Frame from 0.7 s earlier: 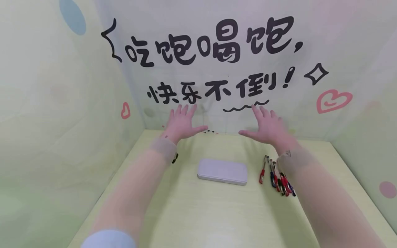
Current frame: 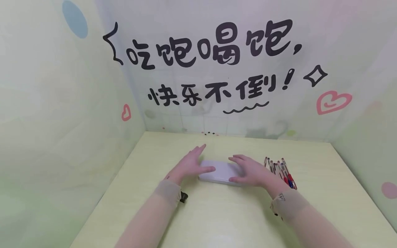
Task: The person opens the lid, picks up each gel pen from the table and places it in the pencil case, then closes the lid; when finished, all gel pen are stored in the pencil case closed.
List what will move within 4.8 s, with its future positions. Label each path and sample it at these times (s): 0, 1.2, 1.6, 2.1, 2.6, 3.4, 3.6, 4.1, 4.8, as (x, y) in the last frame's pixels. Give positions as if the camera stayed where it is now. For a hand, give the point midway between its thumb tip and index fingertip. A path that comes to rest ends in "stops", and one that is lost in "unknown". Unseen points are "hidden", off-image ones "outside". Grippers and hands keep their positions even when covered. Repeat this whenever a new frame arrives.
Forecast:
left hand: (211, 156) (208, 170) stops
right hand: (230, 170) (232, 177) (232, 177) (233, 171) (241, 161) (240, 146) (240, 146) (250, 145) (293, 166)

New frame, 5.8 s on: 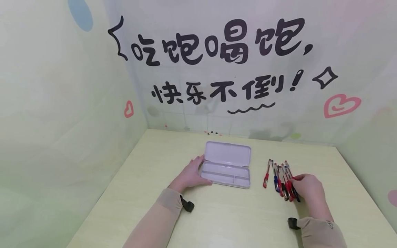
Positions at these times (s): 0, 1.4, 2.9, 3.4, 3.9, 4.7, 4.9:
red gel pen: (290, 177) (240, 163) (227, 173) stops
right hand: (296, 182) (246, 167) (249, 164) (281, 164) (296, 178) stops

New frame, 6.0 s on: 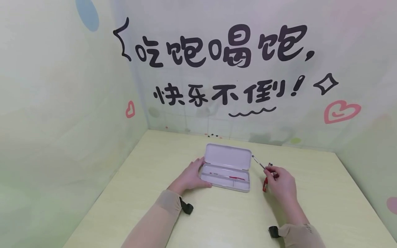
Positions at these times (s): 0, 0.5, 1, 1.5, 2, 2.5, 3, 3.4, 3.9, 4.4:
blue gel pen: (265, 169) (237, 167) (226, 172) stops
right hand: (267, 171) (240, 170) (227, 176) (227, 177) (229, 173) (243, 163) (269, 165) (284, 172) (292, 181) (291, 185)

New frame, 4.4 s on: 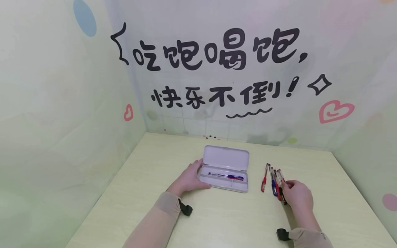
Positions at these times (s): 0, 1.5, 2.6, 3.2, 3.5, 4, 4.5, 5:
red gel pen: (287, 184) (250, 168) (224, 175) stops
right hand: (288, 185) (252, 170) (225, 178) (226, 175) (238, 168) (265, 169) (280, 175) (287, 182)

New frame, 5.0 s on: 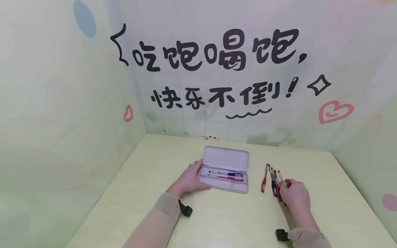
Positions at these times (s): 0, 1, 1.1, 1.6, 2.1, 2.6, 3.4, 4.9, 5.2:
red gel pen: (285, 187) (284, 183) (283, 180) (253, 168) (228, 168) (219, 171) (218, 173) stops
right hand: (287, 183) (286, 181) (285, 179) (254, 167) (229, 170) (218, 175) (219, 169) (284, 168) (285, 175)

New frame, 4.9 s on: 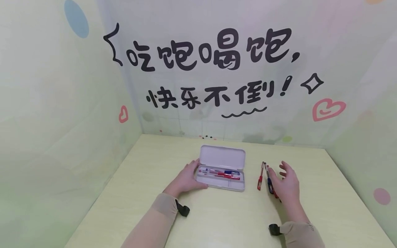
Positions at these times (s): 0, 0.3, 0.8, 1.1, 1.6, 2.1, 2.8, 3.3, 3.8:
black gel pen: hidden hidden (275, 185) (276, 184) (277, 182) (272, 171) (233, 167) (217, 169) (216, 172)
right hand: (279, 165) (280, 172) (279, 180) (280, 183) (281, 183) (273, 172) (235, 169) (222, 172) (218, 175)

